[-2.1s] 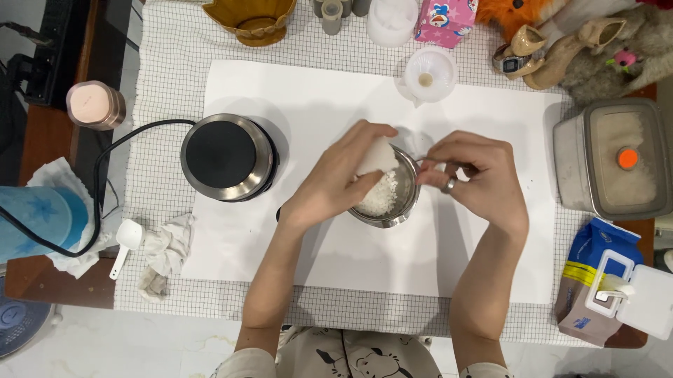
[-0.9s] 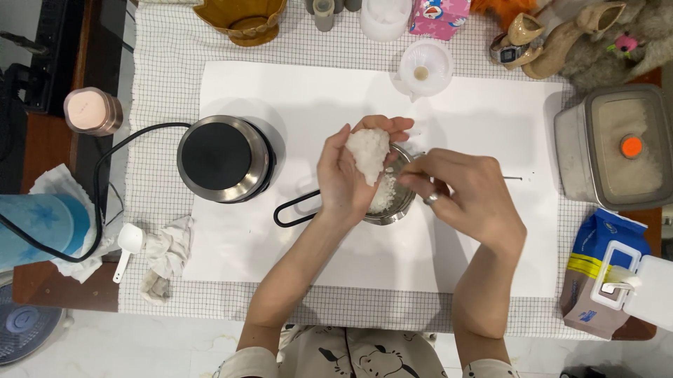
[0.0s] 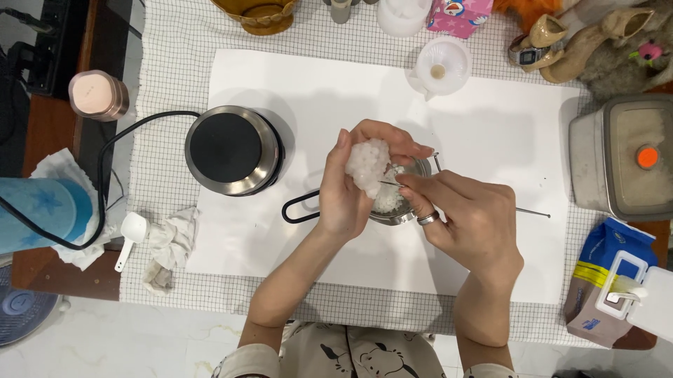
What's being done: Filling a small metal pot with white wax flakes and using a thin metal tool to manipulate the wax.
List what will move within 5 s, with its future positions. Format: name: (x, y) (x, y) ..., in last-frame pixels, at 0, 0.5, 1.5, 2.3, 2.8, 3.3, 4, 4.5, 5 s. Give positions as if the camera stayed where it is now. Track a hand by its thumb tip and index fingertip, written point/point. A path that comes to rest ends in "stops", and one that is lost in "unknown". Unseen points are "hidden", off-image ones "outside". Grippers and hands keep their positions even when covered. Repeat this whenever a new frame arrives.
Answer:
white wax chunk: (368, 166) (375, 170) (379, 166) (405, 165) (396, 156) (400, 162) (377, 142) (376, 146) (391, 159)
thin metal tool: (464, 200) (471, 217) (445, 191) (465, 188) (456, 177) (468, 180) (473, 181) (469, 186) (483, 177)
left hand: (339, 131)/(401, 138) (354, 147)/(419, 130) (343, 131)/(394, 124) (406, 163)/(409, 164) (394, 160)/(399, 154) (410, 172)/(415, 152) (381, 144)/(386, 134) (377, 148)/(383, 133) (392, 160)/(400, 154)
right hand: (405, 184)/(403, 186) (419, 189)/(403, 198) (383, 192)/(398, 174) (417, 176)/(426, 173) (411, 165)/(414, 161) (418, 162)/(421, 154) (435, 162)/(428, 171) (406, 191)/(410, 182) (420, 178)/(440, 164)

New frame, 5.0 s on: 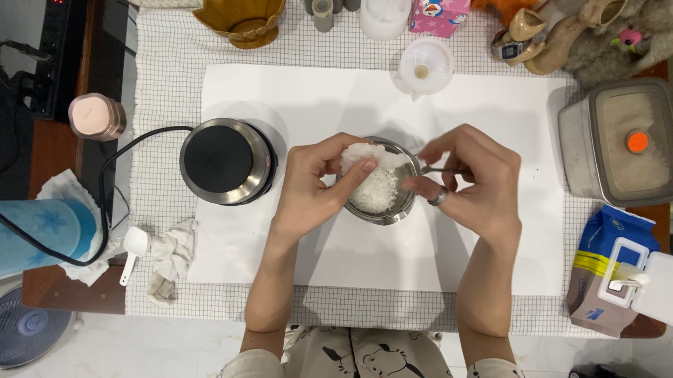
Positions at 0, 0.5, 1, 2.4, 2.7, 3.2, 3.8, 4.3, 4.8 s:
white wax chunk: (370, 159) (390, 178) (391, 188) (368, 161) (363, 167) (371, 189) (363, 192) (376, 187) (388, 183)
thin metal tool: (463, 171) (429, 196) (428, 204) (442, 187) (441, 175) (441, 193) (439, 199) (465, 178) (488, 203)
left hand: (371, 160)/(378, 153) (375, 170)/(382, 184) (381, 166)/(394, 190) (367, 152)/(377, 159) (364, 161)/(394, 152) (407, 191)/(406, 198) (407, 199)/(401, 218) (377, 171)/(379, 196) (378, 183)/(401, 171)
right hand: (402, 176)/(420, 160) (391, 200)/(424, 209) (398, 217)/(410, 222) (389, 220)/(410, 195) (394, 193)/(402, 167) (396, 211)/(407, 180) (394, 199)/(403, 190) (394, 189)/(399, 154) (419, 191)/(419, 187)

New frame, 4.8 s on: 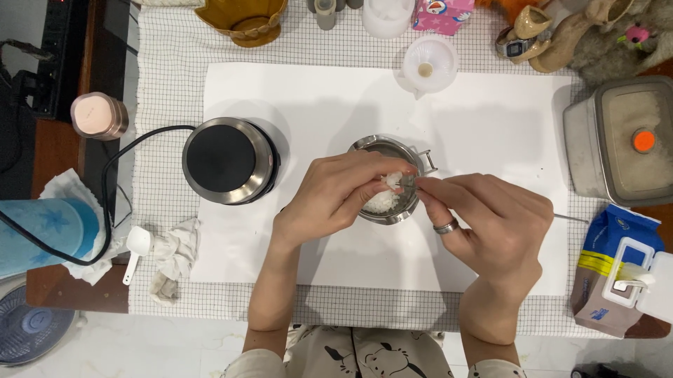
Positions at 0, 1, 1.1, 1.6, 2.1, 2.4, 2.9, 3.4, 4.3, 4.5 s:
white wax chunk: (393, 181) (394, 190) (393, 187) (384, 189) hidden hidden hidden hidden (368, 190) hidden
thin metal tool: (494, 201) (494, 206) (488, 206) (478, 209) (518, 216) (468, 187) (409, 263) (426, 251) (452, 203) (458, 197)
left hand: (382, 181)/(406, 169) (389, 185)/(411, 179) (385, 180)/(411, 176) (376, 178)/(399, 174) (372, 158)/(380, 155) (367, 184)/(360, 187) (365, 177)/(357, 182) (363, 181)/(367, 173) (404, 189)/(401, 199) (397, 182)/(394, 201)
right hand: (424, 189)/(425, 185) (427, 186)/(429, 186) (427, 184)/(425, 185) (445, 171)/(394, 180) (455, 202)/(426, 186) (411, 193)/(415, 198) (369, 266)/(366, 270) (385, 244)/(382, 239) (399, 186)/(402, 184) (402, 178)/(399, 186)

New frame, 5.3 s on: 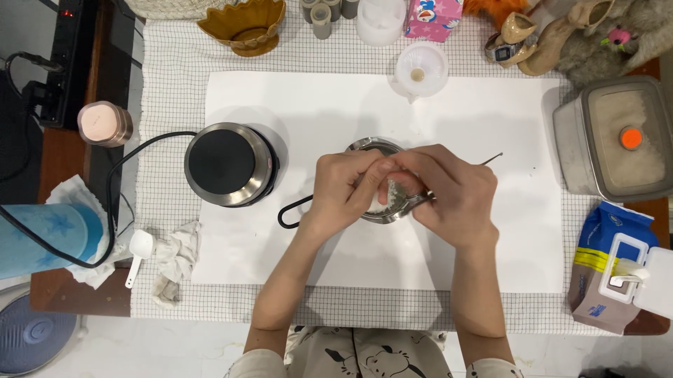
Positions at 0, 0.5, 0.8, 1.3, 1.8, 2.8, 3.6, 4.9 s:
thin metal tool: (447, 187) (433, 187) (453, 183) (462, 183) (474, 198) (463, 204) (455, 198) (472, 206)
left hand: (391, 159)/(387, 194) (397, 160)/(396, 200) (395, 165)/(390, 203) (382, 166)/(399, 181) (381, 181)/(387, 194) (384, 185)/(384, 210) (391, 173)/(381, 191) (367, 169)/(363, 196)
right hand: (393, 165)/(398, 166) (405, 154)/(396, 166) (411, 155)/(414, 173) (400, 192)/(403, 170) (420, 187)/(414, 187) (416, 195)/(400, 188) (410, 176)/(399, 182) (411, 192)/(391, 186)

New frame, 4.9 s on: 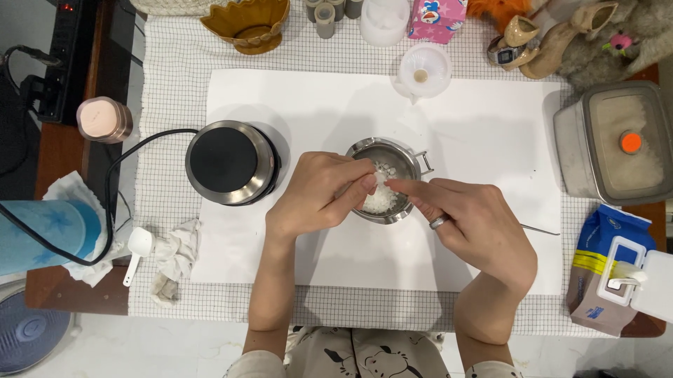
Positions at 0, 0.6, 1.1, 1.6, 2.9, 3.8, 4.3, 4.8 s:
white wax chunk: (380, 180) hidden hidden hidden (389, 190) (383, 187) (378, 175) (369, 171)
thin metal tool: (475, 210) (472, 200) (482, 209) (452, 216) (438, 203) (454, 212) (441, 205) (458, 219)
left hand: (371, 172)/(366, 198) (370, 170)/(361, 196) (376, 177)/(363, 204) (373, 179)/(380, 187) (376, 173)/(393, 180) (381, 181)/(385, 205) (386, 186)/(389, 175) (378, 180)/(383, 173)
right hand: (414, 195)/(394, 189) (406, 192)/(404, 191) (408, 198)/(401, 189) (405, 196)/(396, 181) (400, 197)/(399, 189) (412, 191)/(395, 180) (394, 183)/(389, 174) (409, 185)/(398, 179)

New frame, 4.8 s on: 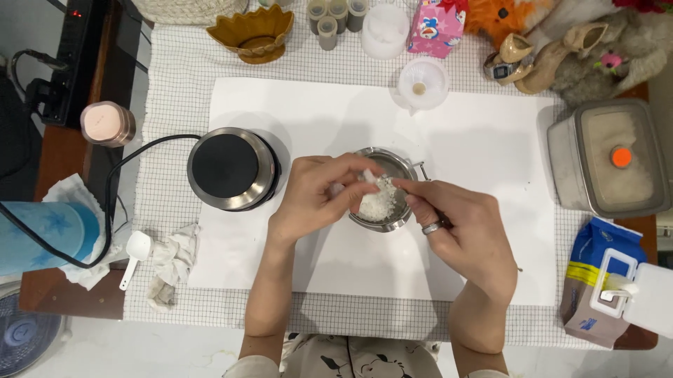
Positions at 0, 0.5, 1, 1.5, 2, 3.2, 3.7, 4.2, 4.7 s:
white wax chunk: (369, 177) (382, 210) (389, 219) (392, 222) (393, 230) (390, 201) (384, 209) (386, 208) (391, 210)
thin metal tool: (454, 226) (454, 233) (461, 239) (475, 242) (471, 244) (467, 231) (470, 238) (474, 238) (484, 241)
left hand: (377, 186)/(382, 179) (392, 218)/(386, 206) (390, 222)/(399, 209) (397, 228)/(399, 208) (402, 242)/(391, 220) (391, 201)/(399, 192) (377, 206)/(388, 198) (379, 204)/(387, 198) (391, 215)/(387, 205)
right hand: (407, 192)/(397, 186) (405, 226)/(408, 209) (417, 224)/(411, 224) (427, 228)/(417, 225) (422, 228)/(410, 220) (424, 208)/(417, 208) (422, 216)/(411, 213) (428, 219)/(409, 211) (465, 232)/(415, 212)

